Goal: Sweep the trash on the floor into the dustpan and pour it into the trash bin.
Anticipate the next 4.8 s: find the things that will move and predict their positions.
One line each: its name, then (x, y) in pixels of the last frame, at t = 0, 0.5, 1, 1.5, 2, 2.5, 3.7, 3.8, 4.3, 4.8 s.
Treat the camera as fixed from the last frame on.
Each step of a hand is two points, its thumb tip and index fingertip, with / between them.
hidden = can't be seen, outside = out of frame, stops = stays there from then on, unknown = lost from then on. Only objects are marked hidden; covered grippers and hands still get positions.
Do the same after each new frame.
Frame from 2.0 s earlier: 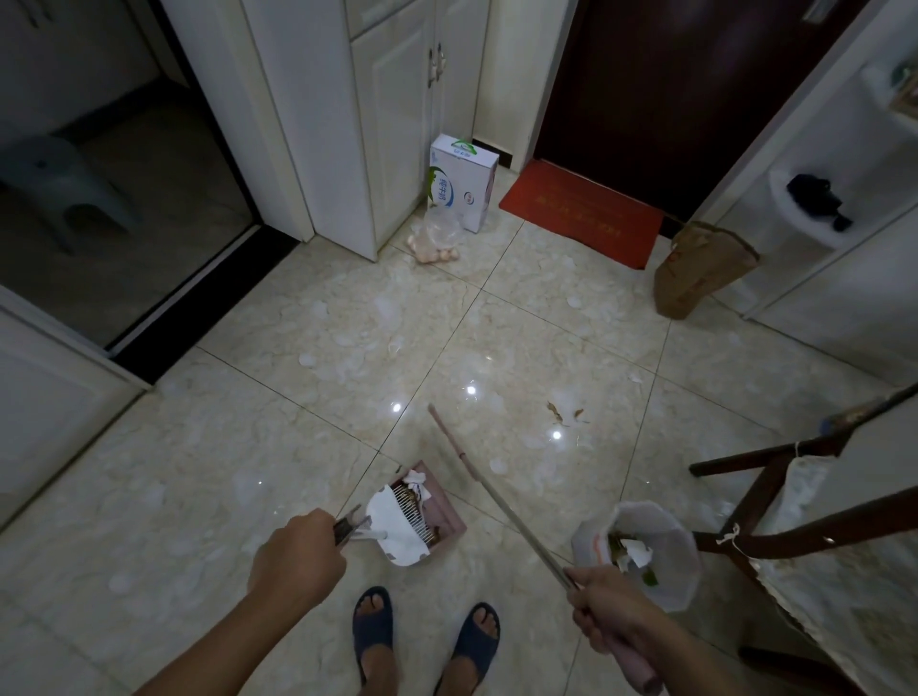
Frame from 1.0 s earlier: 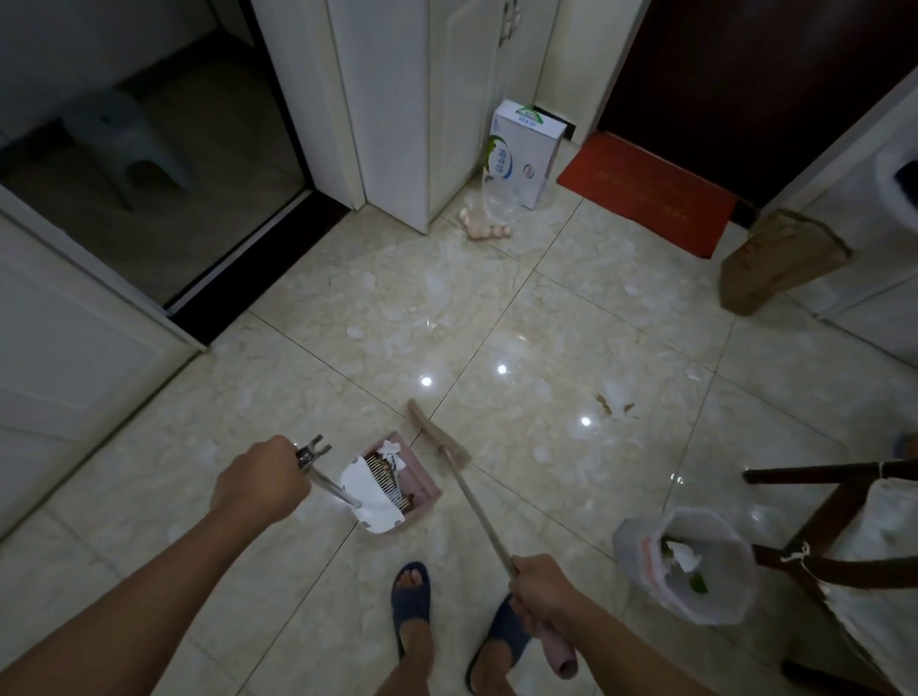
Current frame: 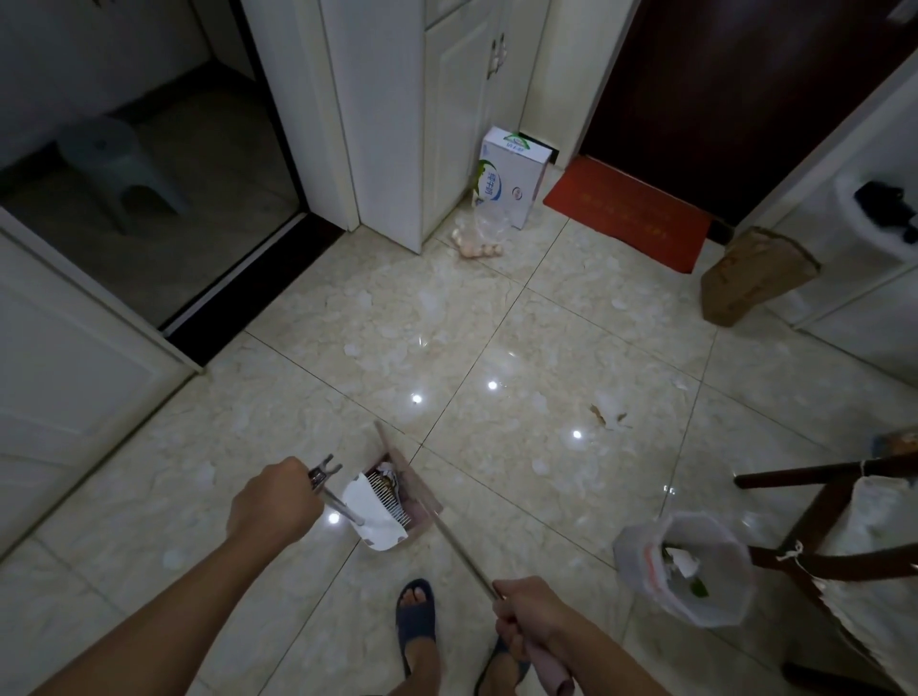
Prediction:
pink broom with metal handle: (448, 534) (517, 506) (705, 456) (800, 409) (819, 360) (828, 350) (773, 357) (781, 356) (747, 347) (760, 372)
pink and white long-handled dustpan: (382, 507) (423, 485) (592, 415) (672, 373) (687, 318) (712, 316) stops
paper and leaf scraps: (387, 476) (432, 455) (602, 390) (680, 351) (697, 302) (719, 303) (714, 298) (713, 297) (713, 301) (715, 305)
left hand: (306, 490)/(304, 492) (338, 474)/(341, 481) (515, 382)/(512, 387) (605, 344)/(604, 351) (632, 300)/(632, 305) (657, 305)/(653, 311) (679, 307)/(679, 303) (678, 307)/(678, 303) stops
right hand: (503, 602)/(507, 604) (577, 620)/(558, 610) (748, 565)/(727, 541) (827, 494)/(804, 474) (839, 414)/(822, 409) (839, 379)/(834, 379) (850, 425)/(825, 414) (860, 419)/(824, 414) (779, 383)/(767, 386) (812, 426)/(802, 422)

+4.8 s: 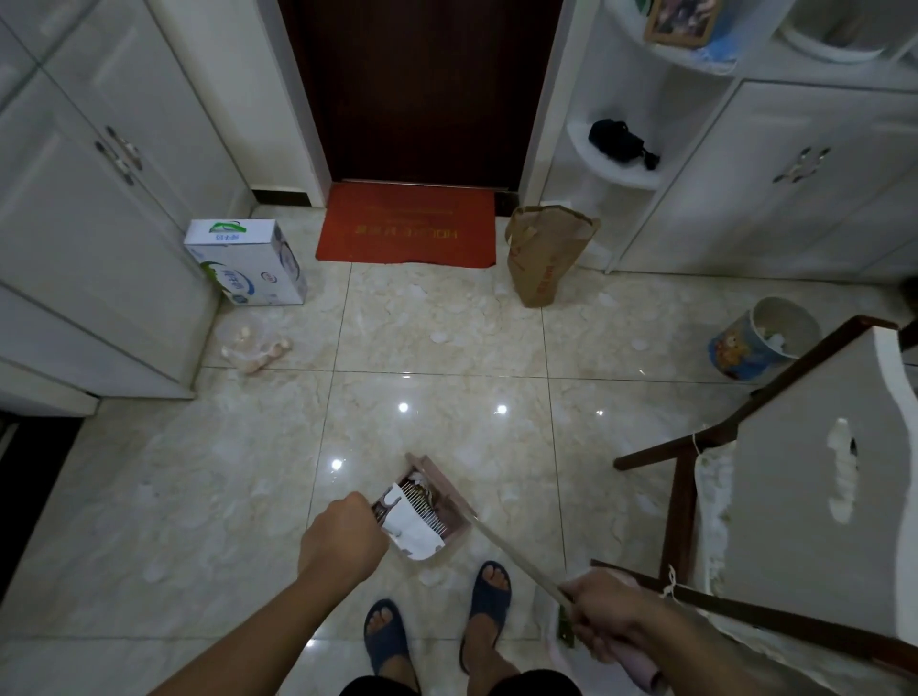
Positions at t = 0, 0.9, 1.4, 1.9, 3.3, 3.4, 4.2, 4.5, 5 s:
pink broom with metal handle: (509, 548) (473, 567) (447, 663) outside outside outside outside outside outside
pink and white long-handled dustpan: (419, 514) (408, 538) (393, 588) outside outside outside outside outside outside
paper and leaf scraps: (426, 485) hidden hidden hidden outside outside outside outside outside
left hand: (370, 524)/(367, 525) (356, 541)/(357, 547) (320, 585)/(319, 596) outside outside outside outside outside outside
right hand: (581, 610)/(564, 628) (509, 626)/(508, 622) outside outside outside outside outside outside outside

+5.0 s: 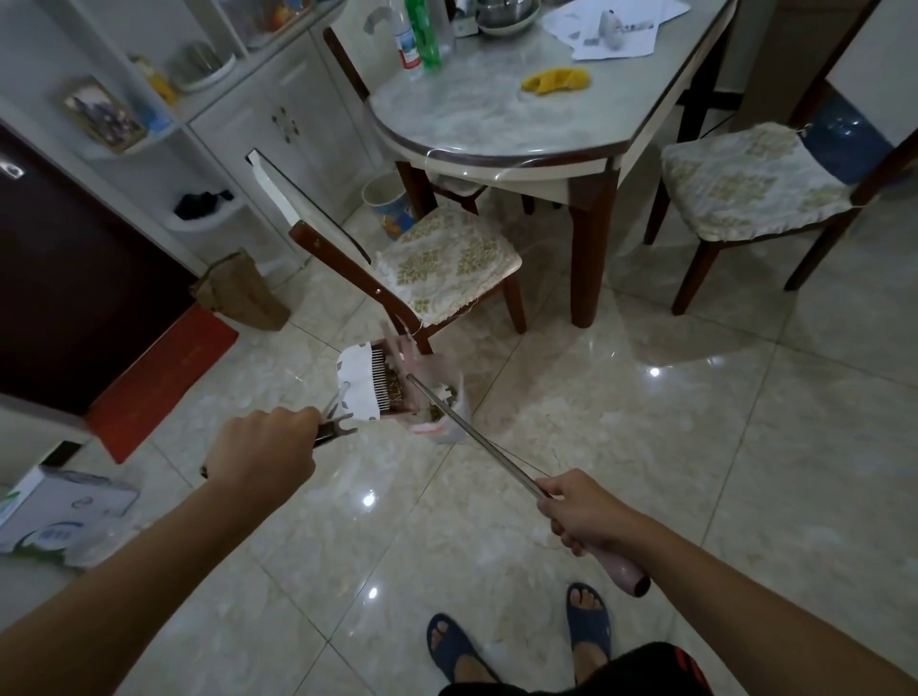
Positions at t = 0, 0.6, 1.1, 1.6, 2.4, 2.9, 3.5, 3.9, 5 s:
pink broom with metal handle: (473, 433) (490, 452) (492, 475) (496, 464) (495, 465) (496, 473) (493, 471) (478, 467) (506, 467)
pink and white long-handled dustpan: (376, 379) (376, 381) (369, 394) (366, 401) (370, 400) (394, 390) (378, 389) (378, 385) (402, 389)
paper and leaf scraps: (396, 382) (398, 383) (393, 400) (392, 407) (395, 402) (410, 401) (397, 394) (409, 395) (433, 404)
left hand: (312, 423)/(313, 420) (312, 416)/(314, 412) (304, 423)/(307, 420) (302, 426)/(303, 424) (311, 417)/(311, 414) (354, 465)/(352, 450) (330, 429)/(330, 420) (331, 439)/(331, 420) (359, 471)/(361, 451)
right hand: (544, 499)/(526, 487) (577, 523)/(555, 506) (567, 538)/(551, 536) (576, 533)/(552, 534) (566, 532)/(550, 530) (573, 542)/(552, 537) (575, 534)/(559, 527) (562, 523)/(544, 519) (589, 522)/(575, 520)

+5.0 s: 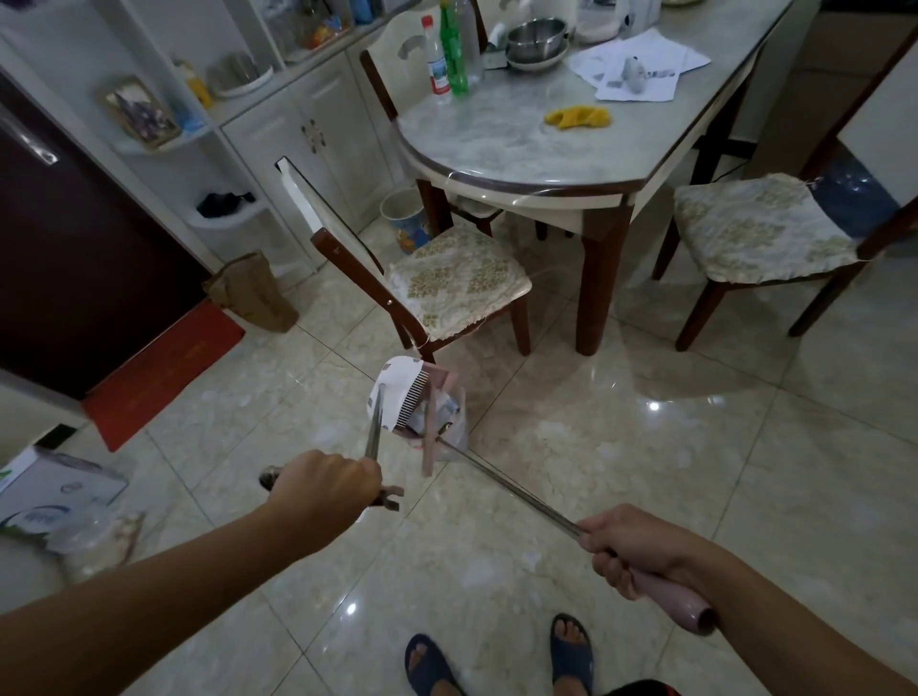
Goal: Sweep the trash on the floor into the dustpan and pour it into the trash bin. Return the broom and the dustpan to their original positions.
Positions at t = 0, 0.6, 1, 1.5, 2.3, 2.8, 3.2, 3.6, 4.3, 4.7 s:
pink broom with metal handle: (505, 484) (491, 487) (500, 491) (489, 490) (509, 465) (434, 490) (308, 620) outside outside outside
pink and white long-handled dustpan: (410, 397) (406, 389) (388, 395) (386, 395) (374, 411) (363, 481) (361, 550) (325, 609) (282, 641) outside
left hand: (362, 475)/(365, 455) (349, 438)/(347, 419) (328, 428)/(327, 416) (322, 419)/(322, 412) (208, 458)/(218, 455) (102, 642)/(123, 632) outside outside outside outside
right hand: (583, 545)/(570, 543) (567, 543)/(549, 535) (580, 555)/(562, 547) (565, 548)/(551, 538) (580, 518)/(567, 500) (477, 530)/(469, 525) (318, 681)/(299, 681) outside outside outside

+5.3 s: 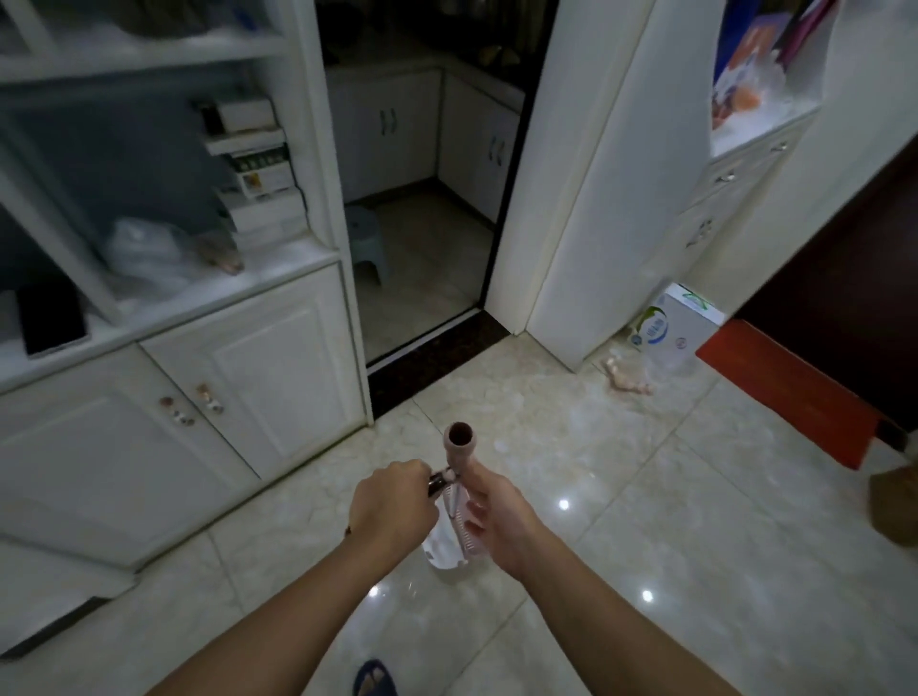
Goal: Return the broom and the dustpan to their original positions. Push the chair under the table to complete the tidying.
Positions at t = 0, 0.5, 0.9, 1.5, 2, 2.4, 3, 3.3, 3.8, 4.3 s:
pink broom with metal handle: (455, 478) (348, 421) (308, 399) (292, 373) (298, 381) (298, 381) hidden hidden hidden hidden
pink and white long-handled dustpan: (450, 531) (387, 480) (349, 466) (340, 478) (358, 483) (358, 483) hidden hidden hidden hidden
left hand: (421, 490)/(423, 492) (317, 428)/(325, 427) (275, 390)/(278, 391) (267, 385)/(263, 384) (268, 412)/(268, 407) (443, 453)/(454, 429) outside outside outside outside
right hand: (456, 444)/(455, 469) (336, 395)/(339, 408) (296, 360)/(305, 381) (288, 348)/(284, 366) (323, 381)/(335, 400) (443, 462)/(454, 480) outside outside outside outside

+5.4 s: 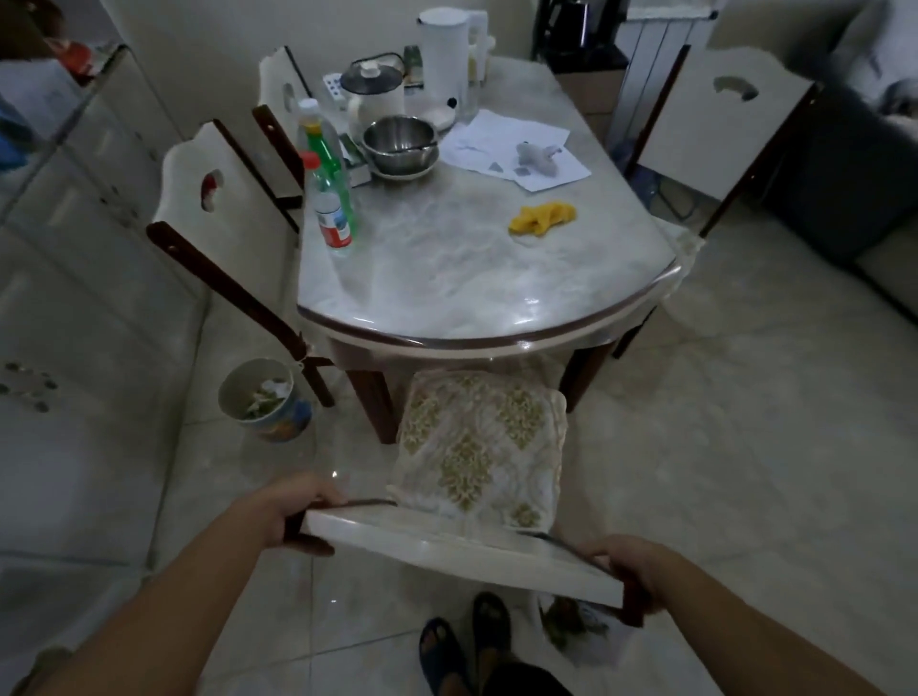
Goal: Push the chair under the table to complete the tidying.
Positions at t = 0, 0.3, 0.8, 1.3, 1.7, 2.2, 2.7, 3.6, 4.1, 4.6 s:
white and brown chair with cushion: (470, 495) (469, 510) (470, 512) (501, 502) (501, 489) (533, 476) (529, 477) (524, 482) (513, 499) (526, 471)
left hand: (344, 509)/(342, 513) (356, 511)/(350, 522) (361, 496)/(355, 506) (400, 469)/(391, 478) (411, 458)/(410, 464) (476, 446)/(469, 463) (479, 455)/(484, 465) (481, 459)/(487, 472) unknown
right hand: (574, 563)/(583, 592) (561, 548)/(570, 567) (564, 535)/(566, 555) (600, 523)/(605, 546) (611, 466)/(622, 485) (654, 427)/(664, 443) (662, 429)/(668, 451) (666, 431)/(669, 451) (644, 428)/(655, 453) (643, 403)/(657, 421)

